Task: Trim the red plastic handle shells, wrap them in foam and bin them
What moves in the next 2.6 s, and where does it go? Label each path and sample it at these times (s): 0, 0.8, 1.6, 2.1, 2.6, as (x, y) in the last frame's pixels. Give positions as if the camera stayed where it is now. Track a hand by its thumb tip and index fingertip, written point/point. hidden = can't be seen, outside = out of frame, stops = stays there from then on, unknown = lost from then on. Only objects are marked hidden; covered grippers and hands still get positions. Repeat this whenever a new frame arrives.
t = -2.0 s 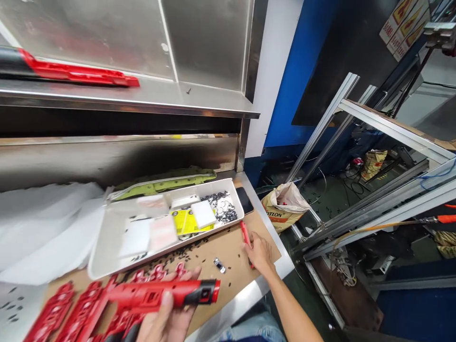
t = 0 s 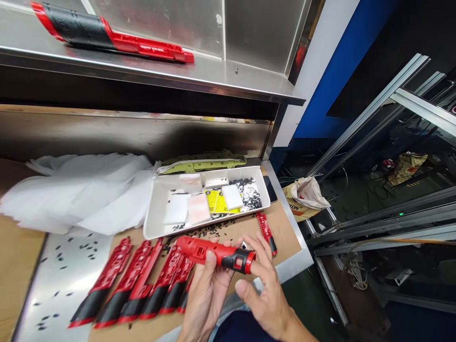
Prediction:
red plastic handle shell with black collar: (215, 255) (207, 253) (210, 259) (206, 286) (214, 255)
left hand: (215, 250)/(218, 242) (214, 256)/(214, 243) (219, 262)/(217, 248) (234, 276)/(221, 257) (210, 252)/(213, 240)
right hand: (234, 285)/(228, 262) (243, 271)/(239, 251) (248, 266)/(242, 261) (251, 260)/(245, 256) (266, 272)/(257, 285)

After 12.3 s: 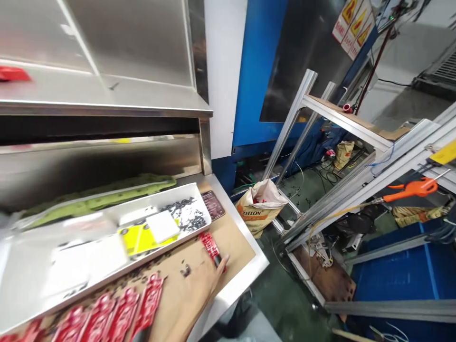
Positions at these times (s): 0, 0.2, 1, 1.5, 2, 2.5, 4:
red plastic handle shell with black collar: hidden (213, 248) outside outside outside outside outside

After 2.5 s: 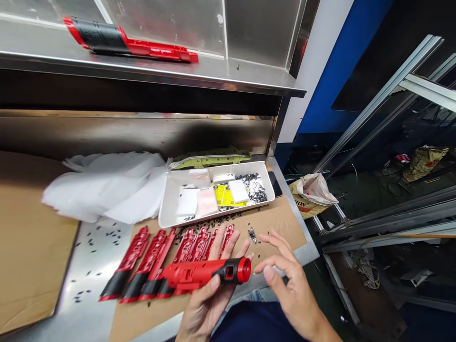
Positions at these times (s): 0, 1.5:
red plastic handle shell with black collar: (205, 274) (233, 291)
left hand: (217, 267)/(224, 231) (254, 277)/(212, 234)

